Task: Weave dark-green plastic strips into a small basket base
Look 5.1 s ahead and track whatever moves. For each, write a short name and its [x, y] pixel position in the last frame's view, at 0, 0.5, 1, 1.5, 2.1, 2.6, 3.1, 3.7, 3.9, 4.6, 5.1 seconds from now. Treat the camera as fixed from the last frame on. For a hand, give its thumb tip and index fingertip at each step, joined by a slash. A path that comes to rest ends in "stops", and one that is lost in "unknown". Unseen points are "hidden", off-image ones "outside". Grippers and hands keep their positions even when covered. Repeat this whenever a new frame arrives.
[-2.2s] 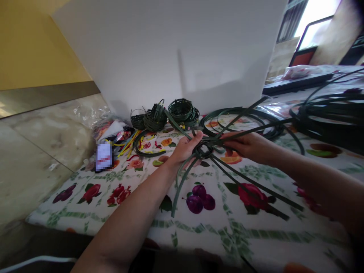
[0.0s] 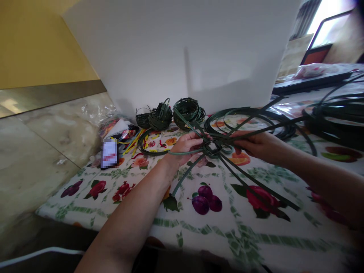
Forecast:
dark-green woven basket base with loose strips: [212, 146] [212, 147] [211, 148] [212, 151] [212, 154] [219, 166] [218, 185] [214, 183] [214, 186] [212, 190] [209, 189]
left hand: [207, 140]/[207, 136] [207, 141]/[206, 137] [209, 141]/[208, 141] [214, 143]/[211, 144] [213, 139]/[208, 143] [203, 166]/[215, 154] [236, 165]/[223, 163] [229, 168]/[217, 164] [231, 171]/[219, 167] [242, 170]/[225, 161] [243, 166]/[227, 158]

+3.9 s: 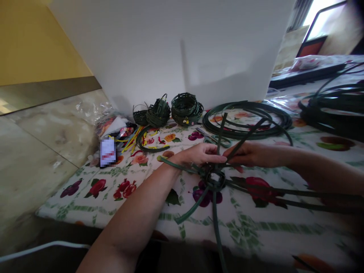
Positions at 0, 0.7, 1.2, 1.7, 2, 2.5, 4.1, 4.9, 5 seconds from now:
dark-green woven basket base with loose strips: [214, 179] [212, 183] [209, 183] [205, 181] [204, 182] [208, 177] [218, 141] [210, 146] [210, 147]
left hand: [231, 164]/[219, 161] [241, 162]/[225, 154] [242, 159]/[226, 151] [238, 146]/[226, 149] [241, 160]/[231, 153] [232, 144]/[218, 142] [215, 129]/[212, 145] [211, 135]/[208, 139] [212, 136]/[208, 139]
right hand: [224, 162]/[232, 170] [223, 168]/[238, 172] [219, 168]/[236, 175] [216, 165]/[232, 173] [217, 168]/[231, 174] [217, 156]/[229, 164] [225, 133]/[236, 142] [220, 142]/[229, 151] [219, 143]/[228, 154]

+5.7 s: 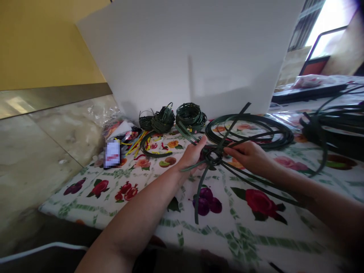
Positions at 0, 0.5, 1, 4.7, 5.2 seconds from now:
dark-green woven basket base with loose strips: [212, 155] [213, 152] [214, 148] [200, 138] [196, 139]
left hand: [207, 133]/[207, 151] [211, 136]/[211, 148] [208, 138]/[209, 144] [197, 126]/[196, 126] [194, 128]/[194, 127]

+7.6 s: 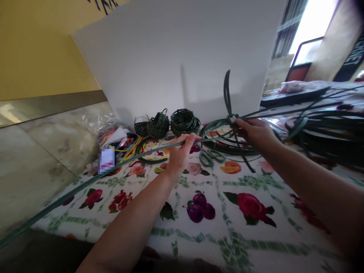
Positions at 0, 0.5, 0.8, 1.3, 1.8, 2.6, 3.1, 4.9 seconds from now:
dark-green woven basket base with loose strips: [233, 121] [227, 125] [212, 134] [202, 141] [200, 140] [192, 136] [191, 137] [185, 137]
left hand: [196, 132]/[201, 139] [214, 161]/[237, 147] [199, 140]/[196, 135] [204, 140]/[203, 142] [201, 138]/[199, 139] [192, 133]/[191, 135] [192, 132]/[190, 135] [185, 135]/[184, 138]
right hand: [233, 119]/[235, 125] [226, 124]/[229, 129] [215, 131]/[220, 138] [204, 148]/[207, 148] [209, 137]/[215, 138] [208, 151]/[203, 145] [206, 157]/[196, 150] [241, 138]/[244, 140]

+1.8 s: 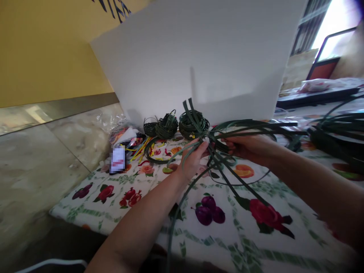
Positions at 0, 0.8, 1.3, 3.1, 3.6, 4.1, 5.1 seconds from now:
dark-green woven basket base with loose strips: [210, 142] [201, 138] [200, 138] [194, 138] [202, 143] [199, 146] [211, 150]
left hand: [211, 139]/[209, 141] [202, 134]/[200, 136] [201, 134]/[199, 136] [194, 136]/[193, 139] [206, 141]/[203, 144] [203, 145]/[204, 148] [216, 148]/[213, 158]
right hand: [220, 139]/[225, 140] [217, 153]/[213, 147] [215, 160]/[206, 151] [254, 141]/[258, 143] unknown

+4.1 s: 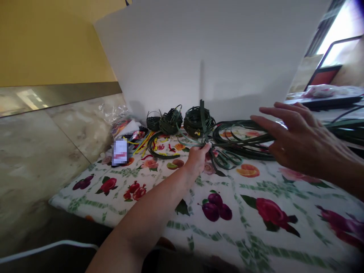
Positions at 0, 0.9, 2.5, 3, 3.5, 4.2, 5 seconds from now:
dark-green woven basket base with loose strips: [207, 143] [220, 148] [227, 157] [228, 159] [228, 160] [216, 151] [204, 144]
left hand: [211, 143]/[211, 146] [226, 146]/[221, 156] [226, 151]/[227, 155] [230, 151]/[228, 156] [240, 163]/[233, 159] [221, 151]/[220, 150] [209, 143]/[208, 144]
right hand: [265, 140]/[248, 120] [242, 155]/[236, 149] [241, 155]/[232, 156] [244, 158]/[229, 159] unknown

